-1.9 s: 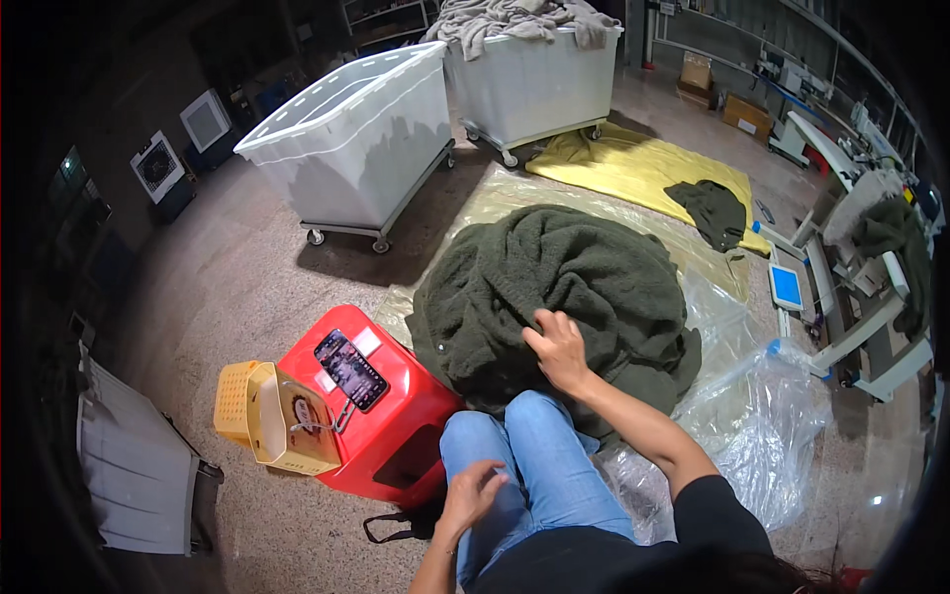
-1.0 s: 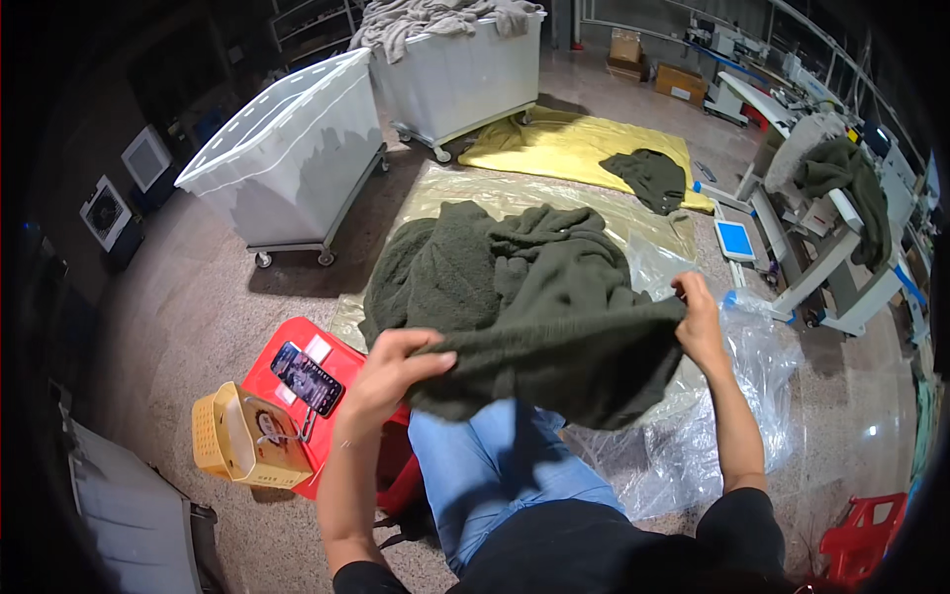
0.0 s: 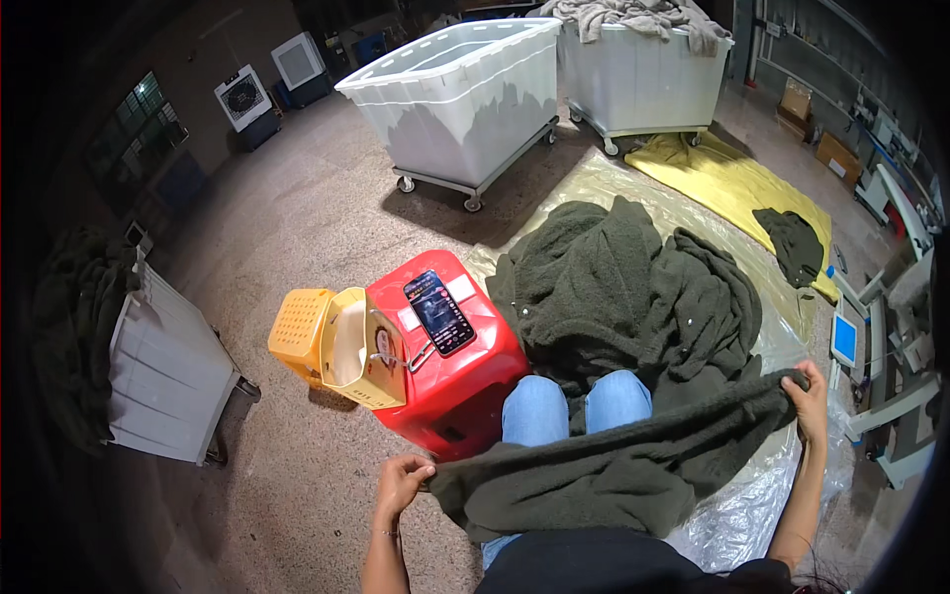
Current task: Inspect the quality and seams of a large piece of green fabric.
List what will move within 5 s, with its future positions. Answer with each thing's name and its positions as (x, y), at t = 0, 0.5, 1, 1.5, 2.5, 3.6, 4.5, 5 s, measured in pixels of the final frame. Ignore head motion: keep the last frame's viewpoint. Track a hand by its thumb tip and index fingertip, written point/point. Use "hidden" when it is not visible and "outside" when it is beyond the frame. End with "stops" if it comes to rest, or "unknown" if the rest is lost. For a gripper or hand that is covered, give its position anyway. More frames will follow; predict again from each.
dark green knit cardigan: (594, 475) (645, 454) (627, 461) (579, 481) stops
left hand: (430, 468)/(428, 466) (492, 461)/(487, 438) (552, 445)/(549, 440) (554, 450)/(562, 439) (557, 443)/(556, 431) (553, 447)/(557, 438) (555, 451)/(556, 443) (562, 452)/(567, 437)
right hand: (781, 382)/(784, 376) (788, 377)/(782, 359) (654, 506)/(643, 504) (584, 465)/(576, 452) (580, 453)/(578, 437) (577, 462)/(577, 445) (578, 455)/(581, 450) (580, 452)/(580, 440)

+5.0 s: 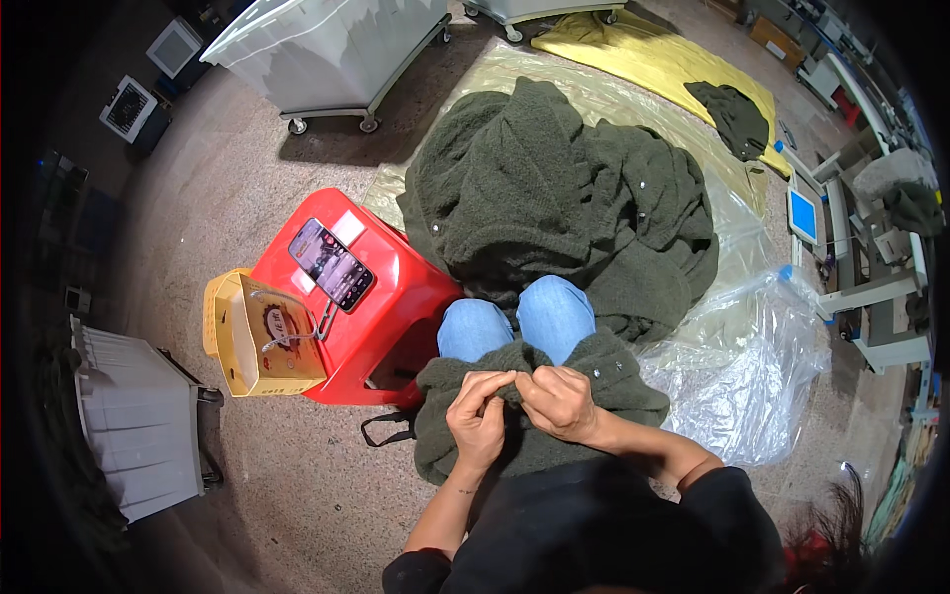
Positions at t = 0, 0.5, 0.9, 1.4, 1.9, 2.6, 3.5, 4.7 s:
dark green knit cardigan: (534, 423) (531, 421) (533, 424) (535, 423) (535, 424) (520, 424) (547, 406) (533, 421)
left hand: (506, 391)/(508, 374) (493, 385)/(495, 374) (509, 399)/(507, 387) (505, 387)/(500, 376) (494, 381)/(487, 369) (501, 390)/(500, 375) (453, 371)/(463, 368) (505, 396)/(502, 394)
right hand: (526, 388)/(522, 378) (528, 363)/(522, 330) (514, 366)/(520, 365) (514, 377)/(521, 374) (508, 384)/(517, 378) (511, 393)/(515, 385) (627, 355)/(598, 336) (532, 401)/(526, 385)

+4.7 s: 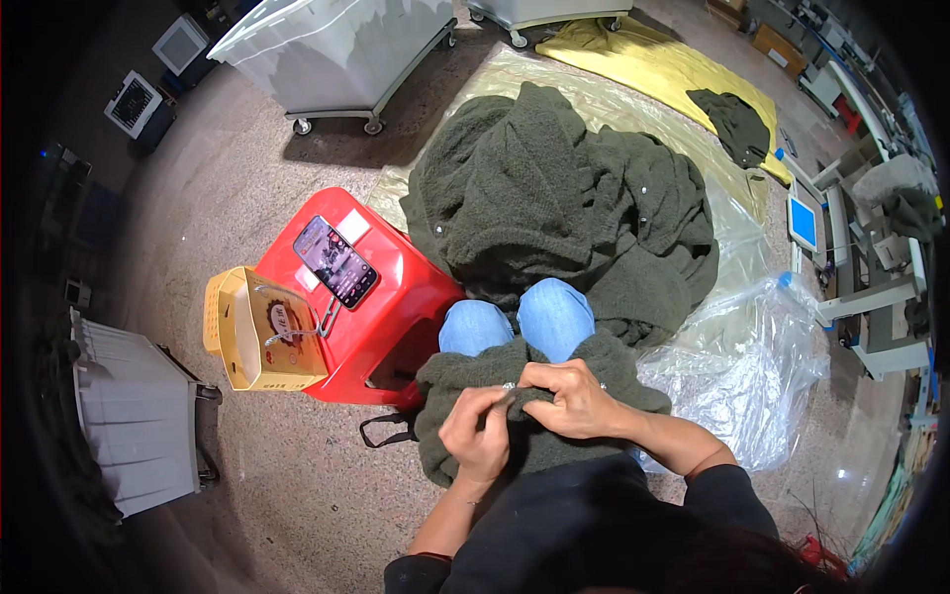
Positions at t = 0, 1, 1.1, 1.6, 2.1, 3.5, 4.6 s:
left hand: (507, 395)/(503, 392) (502, 392)/(500, 378) (503, 389)/(500, 374) (498, 385)/(494, 376) (458, 387)/(460, 375) (486, 381)/(486, 372) (499, 393)/(495, 382)
right hand: (534, 400)/(528, 384) (509, 374)/(513, 367) (510, 371)/(518, 366) (509, 383)/(514, 377) (584, 365)/(577, 343) (542, 401)/(539, 391) (527, 387)/(529, 386)

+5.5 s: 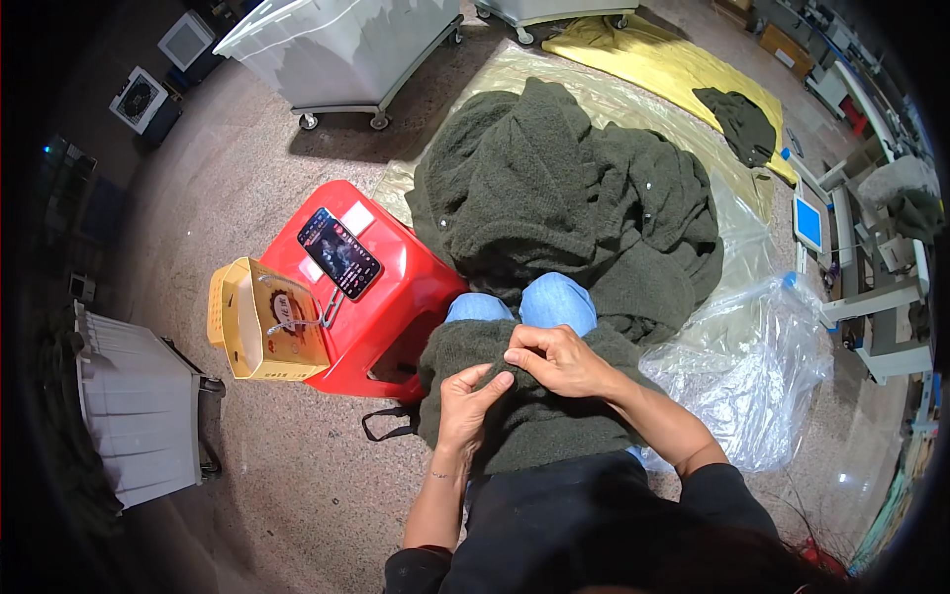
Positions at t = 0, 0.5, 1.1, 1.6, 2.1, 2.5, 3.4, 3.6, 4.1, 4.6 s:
dark green knit cardigan: (534, 405) (534, 409) (533, 413) (545, 396) (537, 402) (533, 408) (535, 398) (535, 395) (537, 395) (601, 375)
left hand: (511, 379)/(508, 367) (506, 383)/(497, 376) (491, 369)/(488, 358) (453, 377)/(458, 367) (495, 371)/(498, 367) (504, 389)/(501, 382) (500, 386)/(502, 380) (507, 388)/(511, 377) (511, 400)/(498, 349) (561, 441)/(569, 413)
right hand: (511, 356)/(520, 358) (510, 363)/(519, 359) (506, 375)/(511, 368) (608, 351)/(598, 334) (538, 393)/(526, 382) (536, 393)/(520, 373) (524, 390)/(526, 381) (535, 381)/(527, 366) (539, 380)/(533, 359) (683, 376)/(674, 343)

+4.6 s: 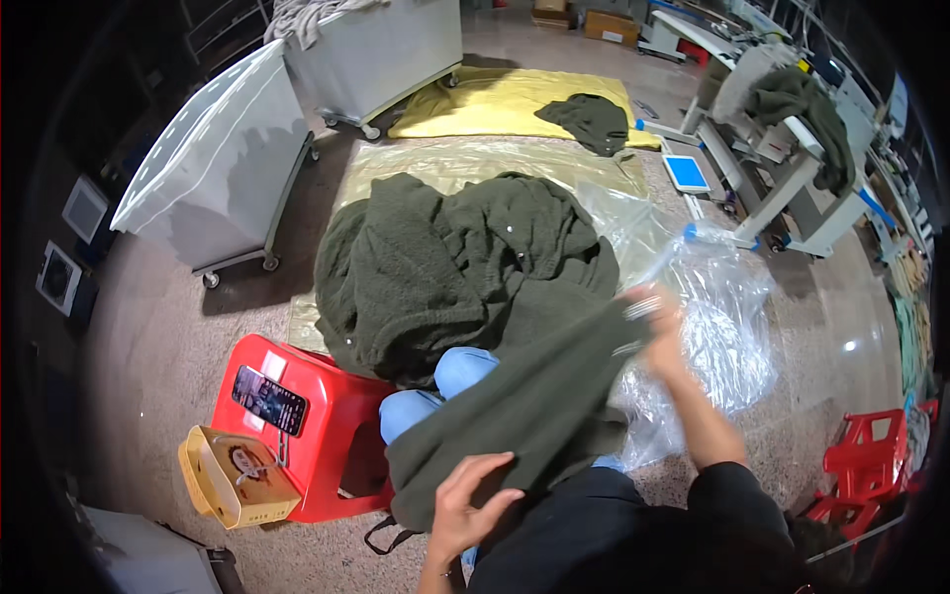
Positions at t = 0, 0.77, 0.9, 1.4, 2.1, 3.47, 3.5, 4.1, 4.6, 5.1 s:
dark green knit cardigan: (520, 416) (762, 382) (729, 365) (579, 74) (517, 125) stops
dark green knit cardigan: hidden hidden hidden hidden (544, 266) (497, 356) (498, 357) (463, 418) (459, 411) (422, 421)
left hand: (510, 486)/(502, 460) (467, 447)/(469, 443) (457, 456)/(458, 451) (467, 459)/(468, 455) (494, 413)/(489, 401) (497, 441)/(518, 415) (498, 445)/(514, 421) (384, 548)/(368, 531) (371, 541)/(364, 532) (454, 479)/(449, 467)
right hand: (606, 377)/(581, 355) (824, 259)/(817, 231) (779, 173)/(771, 150) (571, 108)/(574, 86) (503, 348)/(511, 340) (543, 468)/(538, 451) (551, 467)/(545, 449) (589, 384)/(589, 363) (580, 357)/(576, 348) (572, 518)/(544, 536)

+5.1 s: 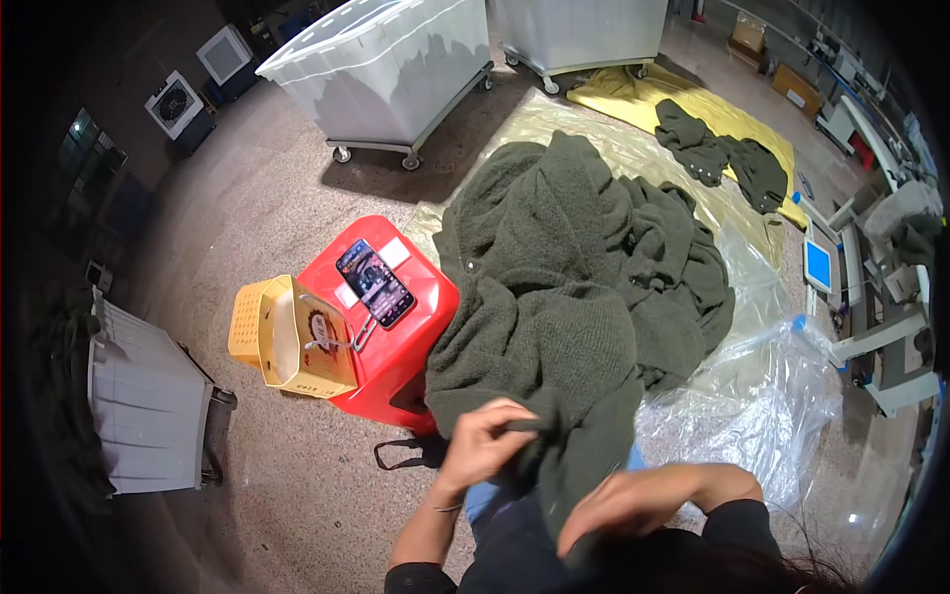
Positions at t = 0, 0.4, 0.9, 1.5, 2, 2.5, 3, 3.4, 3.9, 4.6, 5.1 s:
dark green knit cardigan: (534, 371) (528, 358) (528, 359) (529, 352) (527, 353) (527, 368) (528, 361) (530, 359) (533, 360) (548, 368) (539, 369)
left hand: (523, 437)/(525, 425) (514, 418)/(515, 406) (508, 399)/(509, 391) (519, 412)/(513, 399) (516, 415)/(512, 410) (500, 406)/(500, 409) (527, 424)/(522, 412) (520, 410)/(519, 400) (521, 415)/(517, 408) (484, 413)/(486, 405) (468, 406)/(473, 398)
right hand: (614, 523)/(584, 528) (536, 425)/(526, 409) (543, 436)/(533, 423) (536, 417)/(534, 403) (533, 424)/(541, 418) (577, 379)/(572, 370) (533, 395)/(539, 392) (531, 399)/(536, 396) (527, 411)/(537, 404) (579, 397)/(583, 387) (572, 412)/(577, 398)

